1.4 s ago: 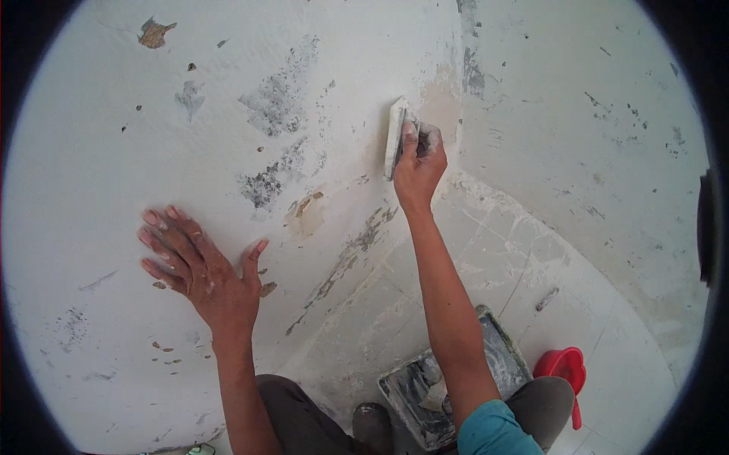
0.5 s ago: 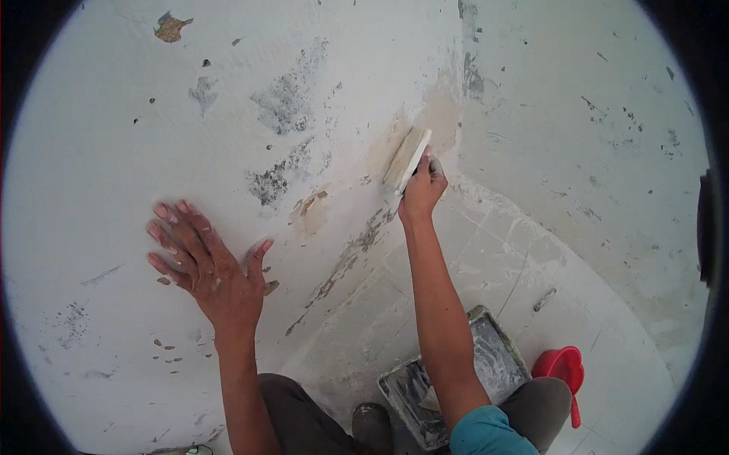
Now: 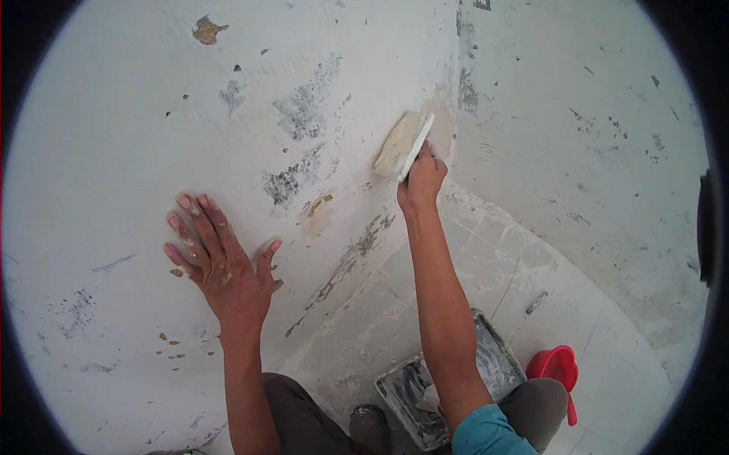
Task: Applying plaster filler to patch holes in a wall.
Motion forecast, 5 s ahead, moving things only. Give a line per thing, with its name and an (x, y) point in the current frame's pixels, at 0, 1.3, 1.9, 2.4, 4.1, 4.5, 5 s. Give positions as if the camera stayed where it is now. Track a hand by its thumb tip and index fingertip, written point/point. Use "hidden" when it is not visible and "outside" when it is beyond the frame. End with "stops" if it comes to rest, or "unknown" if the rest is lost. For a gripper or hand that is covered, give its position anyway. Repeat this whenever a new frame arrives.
white plastering trowel: (404, 146) (424, 146) (395, 170) (418, 148) (380, 206) (407, 162) (444, 130)
left hand: (277, 238)/(203, 199) (271, 241)/(206, 198) (269, 247)/(212, 200) (263, 249)/(208, 202) (260, 266)/(214, 202) (259, 270)/(211, 202) (266, 275)/(217, 202)
right hand: (428, 136)/(412, 135) (439, 138)/(429, 136) (405, 171)/(402, 170) (434, 145)/(425, 143) (398, 195)/(392, 188) (424, 152)/(419, 155) (456, 125)/(448, 122)

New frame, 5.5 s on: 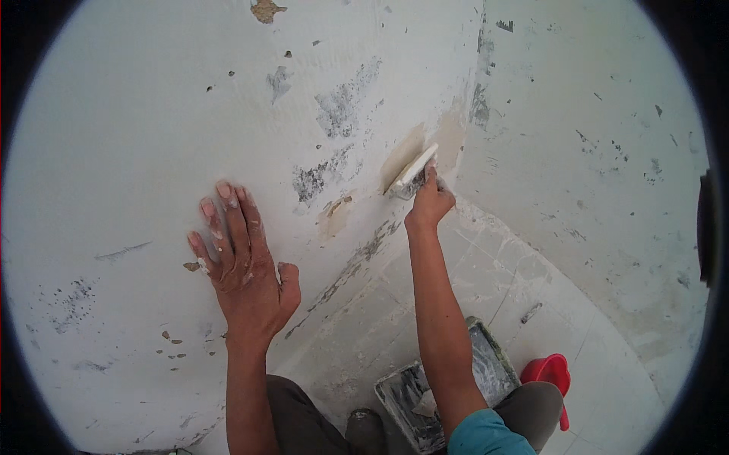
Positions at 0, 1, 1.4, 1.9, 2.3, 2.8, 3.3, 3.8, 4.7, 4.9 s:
white plastering trowel: (412, 172) (411, 195) (397, 165) (382, 245) (395, 217) (352, 213) (350, 220) (388, 198) (338, 233) (309, 261)
left hand: (278, 273)/(237, 192) (272, 303)/(240, 243) (260, 300)/(238, 255) (392, 406)/(405, 394) (431, 438)/(453, 419) (427, 436)/(452, 414) (428, 426)/(461, 401) (434, 433)/(474, 408) outside/(455, 433) (418, 450)/(463, 426)
right hand: (431, 164)/(421, 168) (426, 190)/(416, 184) (419, 160)/(407, 154) (399, 248)/(397, 231) (399, 228)/(400, 209) (369, 239)/(350, 219) (374, 249)/(353, 232) (401, 194)/(397, 186) (351, 233)/(349, 218) (332, 266)/(333, 246)

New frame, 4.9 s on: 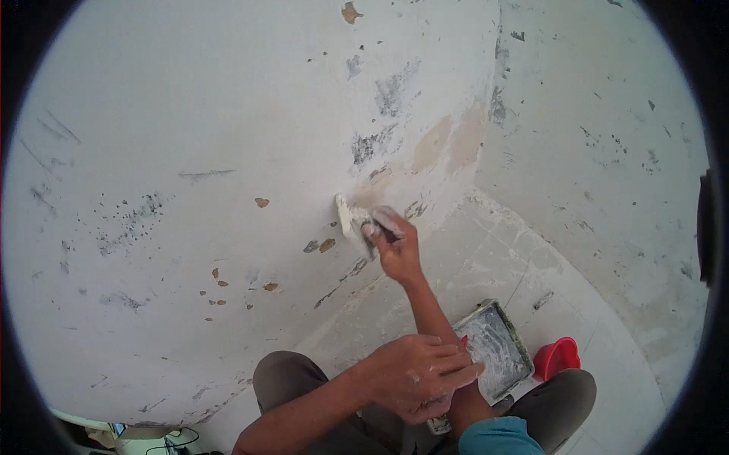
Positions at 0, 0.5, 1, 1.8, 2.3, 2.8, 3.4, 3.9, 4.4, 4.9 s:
white plastering trowel: (354, 224) (415, 197) (389, 183) (405, 180) (354, 223) (398, 184) (410, 201) (390, 189) (428, 216) (400, 209)
left hand: (449, 394)/(493, 362) (455, 399)/(489, 364) (449, 392)/(490, 359) (448, 387)/(493, 354) (450, 396)/(486, 360) (447, 394)/(485, 358) (448, 394)/(496, 361) (444, 394)/(492, 362) (456, 384)/(501, 354) (450, 378)/(496, 346)
right hand: (374, 229)/(376, 213) (420, 216)/(423, 197) (404, 207)/(392, 190) (414, 180)/(417, 172) (370, 229)/(373, 216) (413, 203)/(408, 184) (422, 205)/(423, 196) (404, 184)/(405, 177) (433, 225)/(437, 213) (415, 218)/(415, 202)

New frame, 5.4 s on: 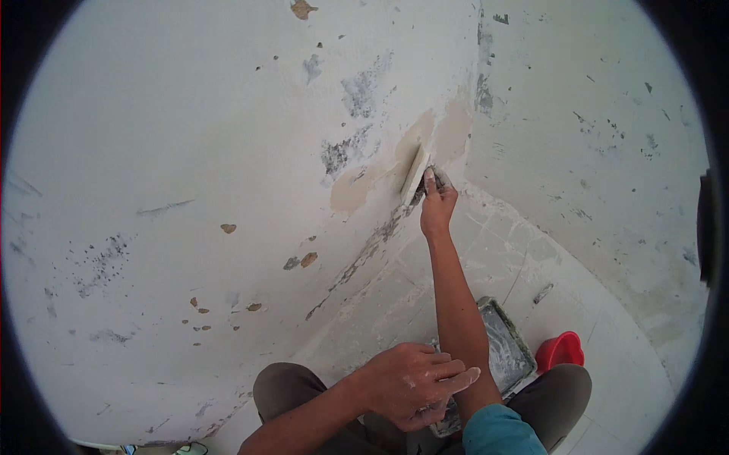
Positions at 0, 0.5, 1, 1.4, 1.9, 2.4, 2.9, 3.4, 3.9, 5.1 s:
white plastering trowel: (417, 179) (400, 184) (325, 231) (408, 192) (382, 192) (330, 218) (378, 222) (335, 242) (430, 245) (439, 249)
left hand: (439, 400)/(484, 367) (434, 409)/(484, 375) (438, 408)/(481, 374) (438, 403)/(488, 371) (436, 410)/(483, 377) (436, 419)/(474, 385) (440, 416)/(478, 383) (432, 416)/(470, 383) (469, 430)/(504, 405) unknown
right hand: (429, 173)/(425, 168) (410, 179)/(410, 173) (354, 234)/(355, 220) (422, 193)/(421, 186) (396, 189)/(397, 180) (348, 221)/(350, 208) (393, 219)/(392, 211) (347, 245)/(351, 234) (441, 253)/(429, 237) (451, 259)/(442, 242)

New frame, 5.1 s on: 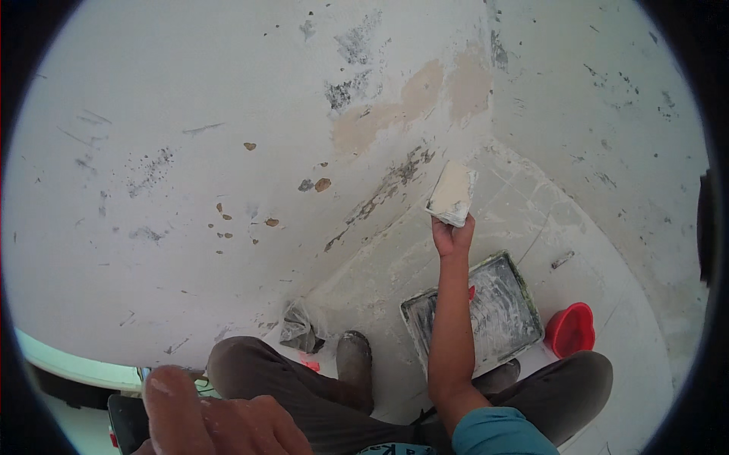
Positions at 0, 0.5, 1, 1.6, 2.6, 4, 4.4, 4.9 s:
white plastering trowel: (452, 192) (445, 203) (415, 223) (428, 185) (443, 177) (460, 175) (456, 172) (462, 168)
right hand: (463, 202)/(455, 186) (452, 211)/(443, 195) (427, 231)/(422, 222) (431, 181)/(434, 178) (451, 177)/(450, 174) (464, 177)/(464, 171) (466, 181)/(468, 175) (472, 177)/(476, 169)

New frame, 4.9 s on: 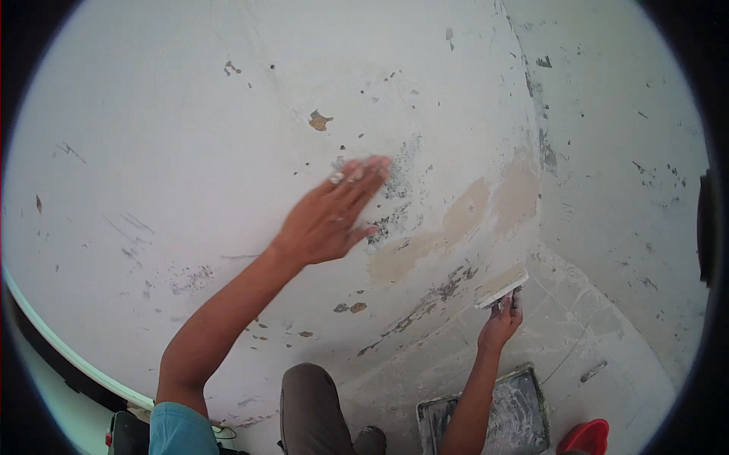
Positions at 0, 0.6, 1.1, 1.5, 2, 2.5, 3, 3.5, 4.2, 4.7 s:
white plastering trowel: (501, 287) (500, 283) (410, 191) (373, 121) (324, 128) (374, 153) (334, 120) (346, 189) (341, 211) (371, 140)
left hand: (380, 227)/(386, 170) (359, 290)/(374, 243) (403, 404)/(420, 371) (405, 417)/(427, 379) (388, 425)/(410, 387) (396, 431)/(422, 391) (383, 427)/(406, 389) (383, 424)/(407, 388) (391, 424)/(415, 388) (388, 429)/(412, 393)
right hand: (509, 298)/(515, 287) (506, 294)/(512, 281) (429, 201)/(425, 173) (383, 122)/(389, 106) (352, 142)/(338, 121) (370, 163)/(375, 148) (340, 121)/(349, 104) (358, 198)/(355, 182) (375, 218)/(352, 198) (374, 132)/(385, 120)

